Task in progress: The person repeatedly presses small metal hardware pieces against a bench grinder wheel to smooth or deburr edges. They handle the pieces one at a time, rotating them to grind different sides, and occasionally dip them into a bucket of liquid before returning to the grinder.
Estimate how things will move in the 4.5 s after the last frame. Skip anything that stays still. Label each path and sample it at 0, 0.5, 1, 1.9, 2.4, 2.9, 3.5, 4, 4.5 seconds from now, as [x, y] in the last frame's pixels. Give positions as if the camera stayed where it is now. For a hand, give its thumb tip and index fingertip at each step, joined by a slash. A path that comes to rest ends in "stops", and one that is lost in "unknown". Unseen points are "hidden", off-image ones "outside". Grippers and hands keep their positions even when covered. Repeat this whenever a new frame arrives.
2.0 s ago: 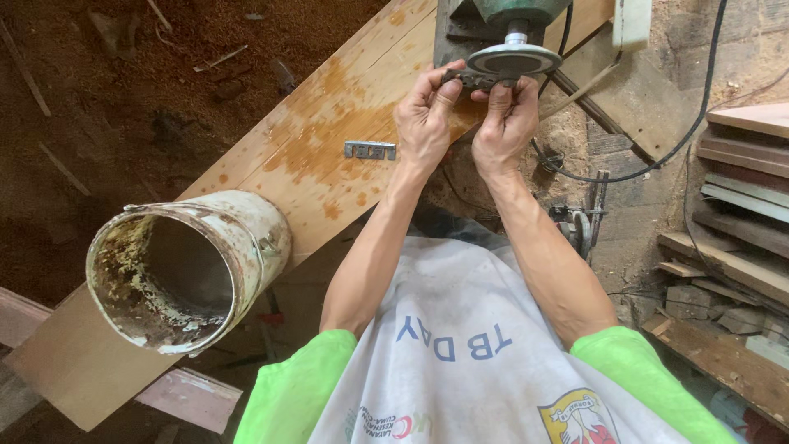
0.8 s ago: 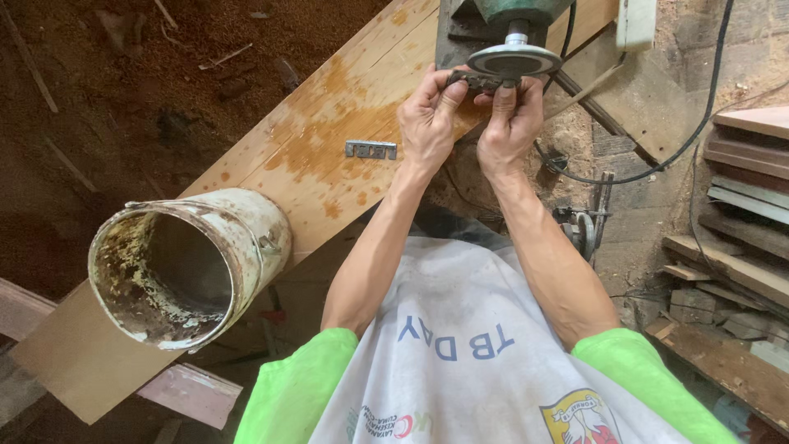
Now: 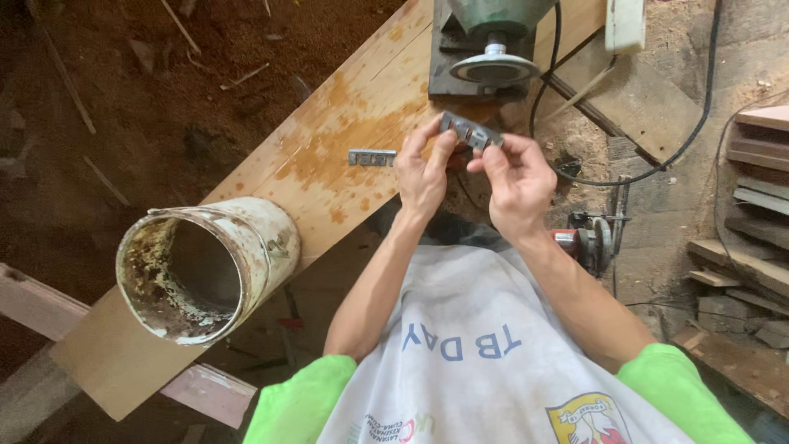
slotted metal planer blade: [471, 131] [480, 157] [488, 159] [451, 160] [452, 140] [451, 87] stops
left hand: [451, 136]/[444, 118] [461, 161]/[463, 139] [470, 163]/[472, 142] [431, 159]/[424, 132] [429, 141]/[433, 128] [425, 90]/[428, 75] [427, 87]/[432, 75] [427, 87]/[431, 74] [421, 86]/[427, 74]
right hand: [491, 150]/[493, 143] [490, 186]/[498, 167] [497, 189]/[506, 171] [476, 171]/[489, 158] [473, 146]/[478, 141] [467, 94]/[471, 87] [467, 89]/[470, 89] [466, 86]/[471, 88] [462, 85]/[467, 86]

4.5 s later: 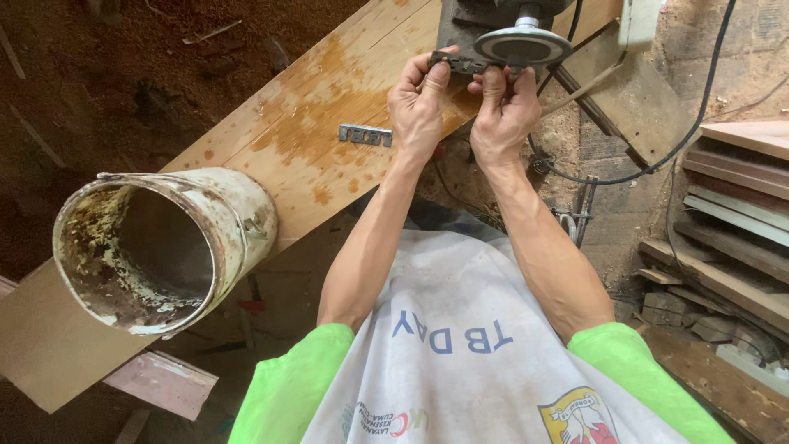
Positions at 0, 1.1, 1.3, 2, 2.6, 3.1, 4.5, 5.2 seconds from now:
slotted metal planer blade: [470, 65] [325, 177] [321, 171] [302, 143] [528, 143] [511, 143] [503, 181] [477, 133]
left hand: [441, 64]/[448, 52] [349, 176]/[351, 160] [310, 213]/[317, 203] [294, 174]/[254, 152] [435, 124]/[439, 123] [473, 134]/[482, 117] [469, 174]/[466, 153] [446, 134]/[449, 122]
right hand: [490, 70]/[493, 71] [294, 179]/[290, 170] [135, 263]/[105, 251] [311, 137]/[307, 128] [552, 156]/[547, 146] [524, 175]/[533, 159] [531, 189]/[549, 184] [502, 139]/[506, 134]

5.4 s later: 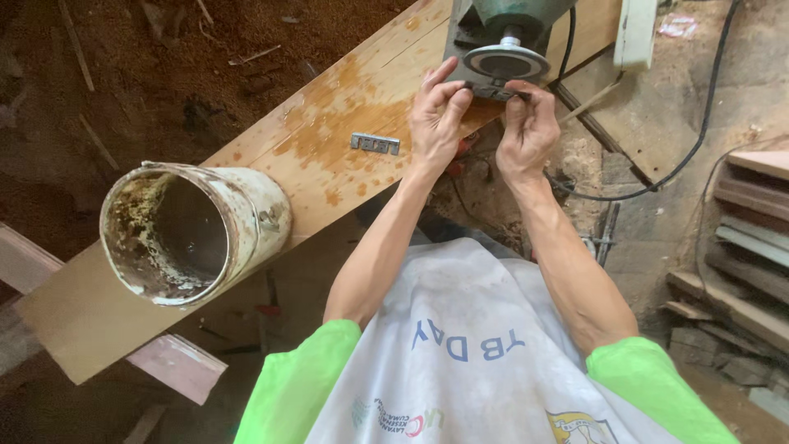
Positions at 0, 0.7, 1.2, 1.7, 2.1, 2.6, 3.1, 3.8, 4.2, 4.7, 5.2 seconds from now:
slotted metal planer blade: [492, 91] [500, 85] [498, 84] [503, 86] [507, 86] [507, 86] [498, 85] [503, 91] [503, 88] [450, 114] [408, 124]
left hand: [467, 94]/[466, 86] [476, 85]/[475, 80] [472, 84]/[475, 78] [479, 86]/[477, 81] [482, 87]/[479, 82] [478, 87]/[476, 82] [470, 83]/[471, 79] [477, 89]/[476, 87] [475, 86]/[476, 83] [426, 119]/[427, 104] [391, 128]/[401, 113]
right hand: [515, 99]/[517, 88] [516, 90]/[519, 88] [512, 90]/[516, 86] [519, 88]/[519, 88] [522, 90]/[520, 88] [519, 92]/[521, 92] [510, 90]/[515, 87] [520, 91]/[519, 93] [518, 91]/[520, 89] [466, 129]/[466, 118] [408, 150]/[417, 127]

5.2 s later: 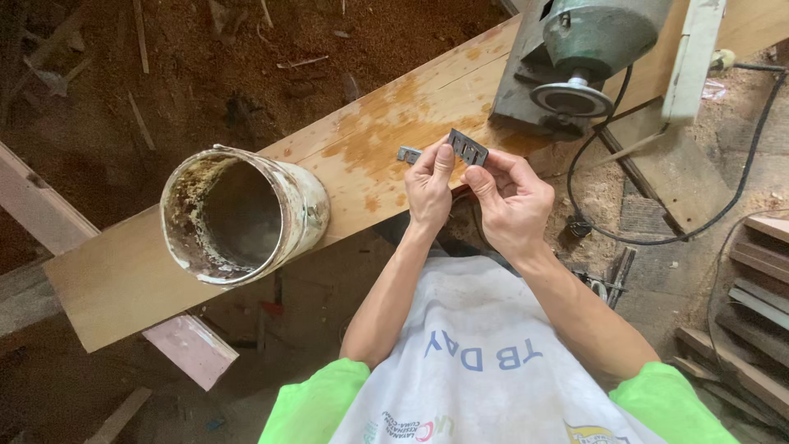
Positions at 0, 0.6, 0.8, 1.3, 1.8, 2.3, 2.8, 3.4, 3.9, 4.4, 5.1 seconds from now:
slotted metal planer blade: [467, 147] [476, 147] [478, 147] [487, 148] [505, 170] [521, 163] [544, 114] stops
left hand: [448, 149]/[455, 136] [457, 149]/[465, 135] [460, 149]/[468, 135] [467, 149]/[476, 137] [479, 165]/[480, 140] [494, 164]/[495, 144] [513, 112]/[518, 102] [521, 105]/[527, 98] [519, 107]/[526, 97] [523, 106]/[530, 96] [522, 109]/[528, 102]
right hand: [471, 172]/[480, 151] [479, 173]/[488, 152] [482, 173]/[491, 152] [491, 174]/[501, 154] [531, 175]/[540, 170] [546, 171]/[553, 168] [561, 121]/[561, 119] [564, 116]/[563, 112] [561, 113]/[561, 113] [565, 114]/[563, 116] [564, 116]/[559, 123]

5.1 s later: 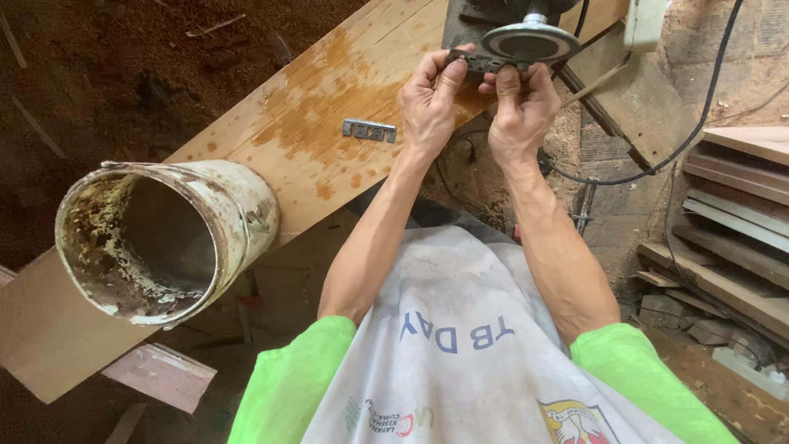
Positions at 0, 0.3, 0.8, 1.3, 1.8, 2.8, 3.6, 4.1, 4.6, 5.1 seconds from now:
slotted metal planer blade: [487, 63] [484, 70] [366, 140] [329, 148] [286, 157] [445, 142] [461, 169] [449, 173] [435, 118] [438, 81]
left hand: [460, 62]/[467, 53] [456, 72]/[455, 59] [348, 145]/[352, 123] [297, 196]/[283, 182] [319, 195]/[328, 180] [424, 148]/[423, 123] [432, 164]/[428, 137] [427, 168]/[421, 141] [407, 123]/[406, 112] [414, 83]/[415, 69]
right hand: [507, 67]/[504, 75] [504, 78]/[501, 73] [380, 148]/[382, 140] [105, 248]/[105, 241] [284, 148]/[293, 137] [453, 169]/[468, 147] [487, 179]/[502, 174] [473, 184]/[487, 177] [457, 119]/[458, 111] [459, 90]/[461, 80]

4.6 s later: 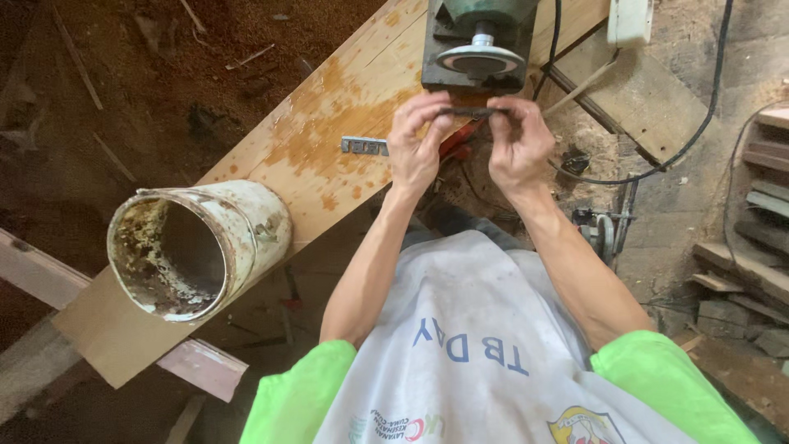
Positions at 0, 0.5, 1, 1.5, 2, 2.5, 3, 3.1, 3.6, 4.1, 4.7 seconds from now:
slotted metal planer blade: [473, 112] [474, 76] [482, 75] [479, 75] [481, 70] [490, 72] [492, 74] [491, 75] [484, 71] [481, 71] [419, 105]
left hand: [447, 120]/[445, 109] [451, 81]/[452, 67] [457, 78]/[456, 67] [456, 78]/[455, 67] [455, 73]/[454, 64] [465, 76]/[461, 70] [466, 77]/[463, 73] [464, 76]/[462, 73] [457, 74]/[457, 69] [455, 73]/[457, 69] [401, 114]/[406, 98]
right hand: [495, 110]/[497, 102] [496, 81]/[498, 72] [499, 78]/[498, 72] [495, 80]/[496, 77] [494, 72]/[498, 68] [509, 73]/[507, 72] [512, 73]/[510, 71] [509, 72]/[509, 74] [501, 71]/[505, 74] [499, 71]/[502, 74] [428, 127]/[432, 115]

